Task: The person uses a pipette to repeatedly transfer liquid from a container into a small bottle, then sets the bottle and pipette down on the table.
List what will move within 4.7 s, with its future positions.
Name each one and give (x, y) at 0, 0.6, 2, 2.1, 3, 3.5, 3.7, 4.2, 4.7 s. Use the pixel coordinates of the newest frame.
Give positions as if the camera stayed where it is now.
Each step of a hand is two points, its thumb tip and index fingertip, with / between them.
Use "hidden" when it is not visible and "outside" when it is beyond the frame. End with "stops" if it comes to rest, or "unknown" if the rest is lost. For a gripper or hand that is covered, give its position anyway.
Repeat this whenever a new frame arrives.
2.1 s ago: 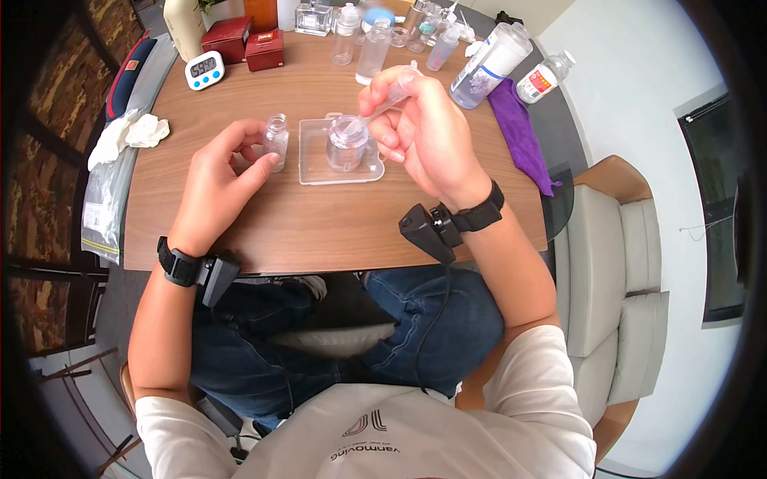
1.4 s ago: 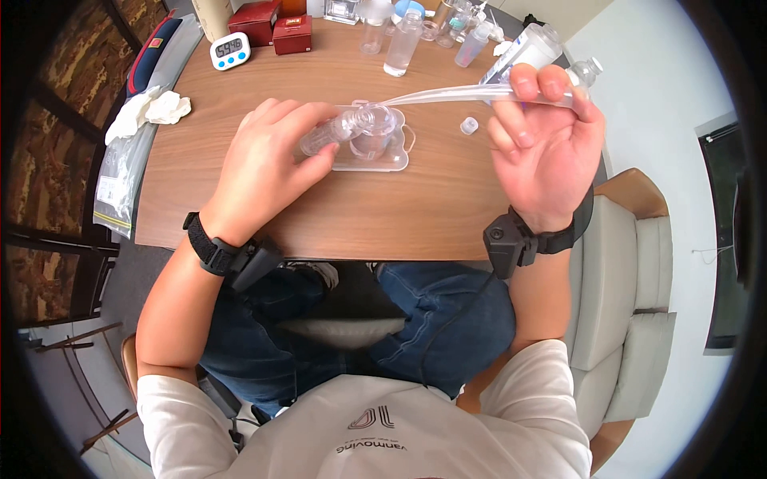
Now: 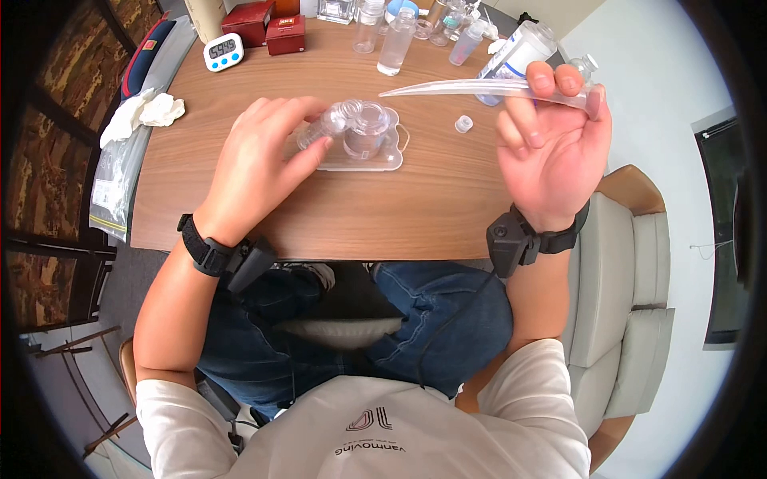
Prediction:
small clear bottle: (327, 125) (314, 114) (311, 113) (299, 110) stops
clear plastic pipette: (485, 86) (402, 91) (472, 89) (473, 91) (426, 88) (438, 90) (447, 89) (458, 94) (499, 104)
small clear funnel: (591, 102) hidden (573, 109) (568, 109) hidden hidden hidden hidden (567, 106)
left hand: (321, 142)/(323, 113) (308, 133)/(302, 106) (309, 138)/(303, 107) (298, 128)/(289, 97) (231, 124)/(225, 104) (239, 212)/(235, 193) (286, 288)/(285, 269) (362, 332)/(362, 312) (341, 340)/(348, 321)
right hand: (603, 89)/(574, 92) (452, 49)/(385, 78) (580, 95)/(536, 92) (578, 96)/(535, 92) (511, 56)/(450, 71) (539, 80)/(489, 78) (546, 87)/(499, 79) (553, 94)/(505, 86) (577, 108)/(549, 93)

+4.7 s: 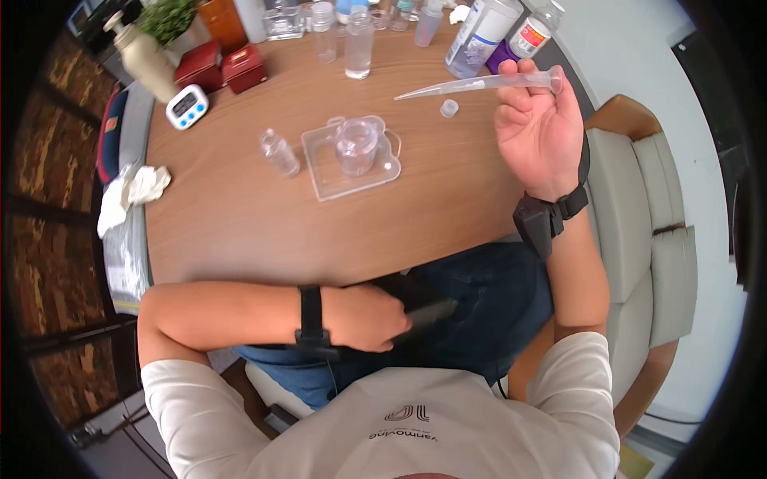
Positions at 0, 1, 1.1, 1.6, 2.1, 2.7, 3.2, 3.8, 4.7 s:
small clear bottle: (279, 153) (279, 153) (279, 153) (279, 153) (279, 153) (279, 153) (279, 153) (287, 153) (303, 161)
clear plastic pipette: (479, 84) (373, 119) (373, 119) (373, 119) (371, 122) (356, 125) (350, 134) (421, 107) (414, 112)
small clear funnel: (552, 80) (570, 77) (543, 81) (463, 99) stops
left hand: (387, 348)/(388, 328) (385, 343)/(389, 323) (382, 342)/(387, 321) (382, 340)/(385, 319) (383, 339)/(392, 316) (410, 348)/(414, 333) (267, 154)/(257, 112) (284, 179)/(276, 150) (297, 185)/(292, 153)
right hand: (560, 71)/(529, 65) (599, 69)/(536, 33) (546, 65)/(501, 64) (485, 94)/(481, 77) (391, 81)/(349, 100) (373, 80)/(351, 121) (354, 93)/(347, 139) (509, 61)/(458, 90) (548, 74)/(455, 84)

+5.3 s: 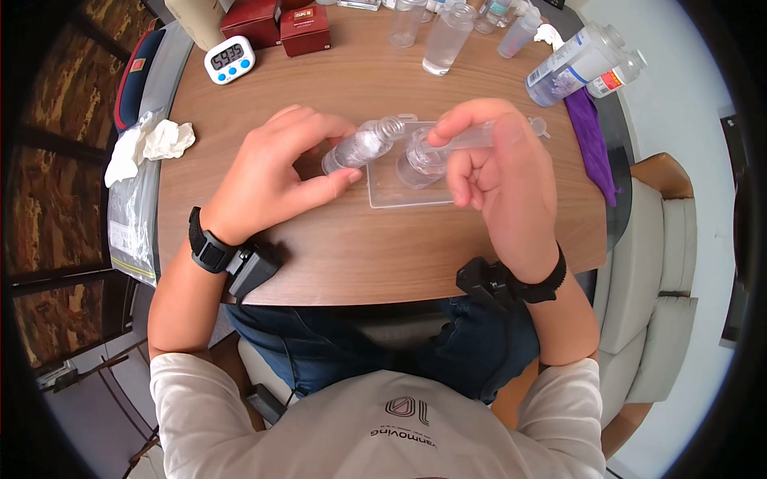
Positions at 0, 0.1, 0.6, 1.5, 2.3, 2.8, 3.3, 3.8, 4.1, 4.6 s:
small clear bottle: (362, 145) (362, 145) (363, 147) (371, 160) (370, 152) (368, 153) (370, 161) (371, 160) (369, 153) (367, 153)
clear plastic pipette: (465, 137) (464, 136) (470, 137) (515, 145) (462, 138) (470, 138) (560, 152) (536, 145) (476, 136) (472, 134)
left hand: (348, 175)/(347, 135) (348, 177)/(347, 135) (351, 176)/(349, 140) (354, 186)/(357, 147) stops
right hand: (500, 111)/(442, 129) (508, 108)/(450, 129) (531, 102)/(456, 122) (645, 151)/(590, 150) (506, 111)/(458, 113) (526, 103)/(453, 122) (671, 167)/(642, 182) (666, 168)/(606, 157) (565, 101)/(473, 103) (545, 96)/(454, 101)

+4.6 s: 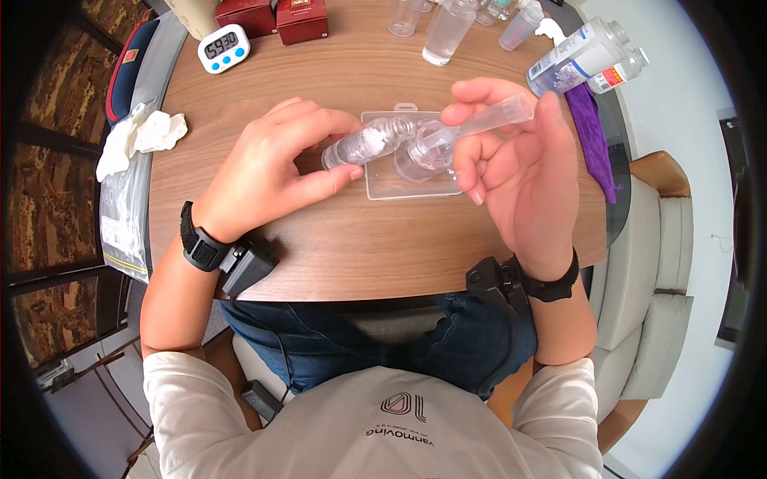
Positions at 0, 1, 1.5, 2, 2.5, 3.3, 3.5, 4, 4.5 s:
clear plastic pipette: (475, 125) (559, 132) (478, 128) (538, 135) (525, 133) (489, 126) (472, 129) stops
right hand: (555, 87)/(459, 89) (665, 149)/(600, 89) (502, 110)/(480, 87) (582, 120)/(552, 109) (634, 129)/(579, 100) (478, 121)/(471, 104) (488, 114)/(476, 87) (553, 95)/(471, 97) (527, 95)/(454, 120)

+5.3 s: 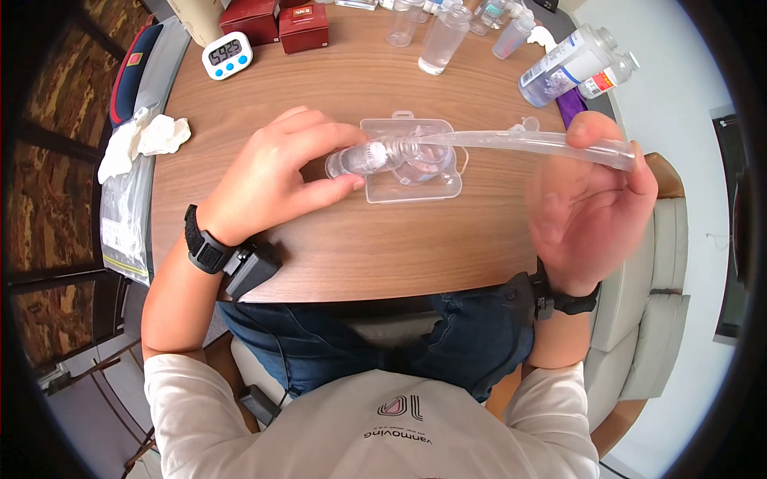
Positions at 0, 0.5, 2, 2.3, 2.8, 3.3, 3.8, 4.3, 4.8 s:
small clear bottle: (369, 157) (370, 157) (358, 142) (358, 143) (359, 142) (358, 143) (357, 143) (357, 143) (361, 158)
clear plastic pipette: (518, 141) (513, 128) (433, 97) (438, 97) (444, 102) (441, 101) (441, 115) (453, 123) (541, 122)
left hand: (354, 182)/(360, 142) (354, 182)/(360, 143) (344, 168)/(345, 132) (344, 169)/(347, 133) (345, 170)/(348, 132) (345, 170)/(346, 132) (345, 170)/(346, 132) (344, 170)/(345, 132) (350, 183)/(357, 143)
right hand: (637, 140)/(577, 127) (624, 132)/(553, 88) (442, 52)/(415, 110) (452, 57)/(417, 109) (462, 59)/(426, 105) (458, 60)/(422, 114) (468, 62)/(430, 111) (507, 62)/(466, 106) (646, 118)/(616, 125)

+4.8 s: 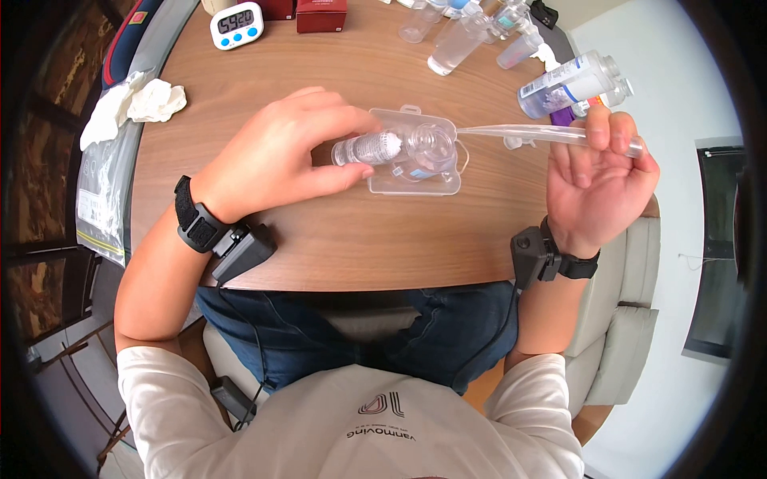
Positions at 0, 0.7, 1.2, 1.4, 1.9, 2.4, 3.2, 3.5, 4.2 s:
small clear bottle: (375, 146) (383, 147) (381, 141) (378, 127) (371, 116) (371, 119) (374, 127) stops
clear plastic pipette: (550, 134) (538, 139) (547, 140) (495, 120) (463, 113) (462, 121) (470, 113) (468, 112) (477, 118)
left hand: (361, 170)/(372, 131) (364, 170)/(376, 131) (362, 166)/(372, 126) (359, 154)/(361, 119) (353, 145)/(357, 107) (355, 144)/(358, 106) (356, 150)/(363, 113) stops
right hand: (643, 144)/(619, 147) (652, 159)/(615, 157) (659, 160)/(626, 163) (591, 77)/(521, 100) (519, 53)/(460, 97) (509, 73)/(469, 100) (503, 74)/(463, 111) (502, 69)/(462, 115) (516, 78)/(476, 114)

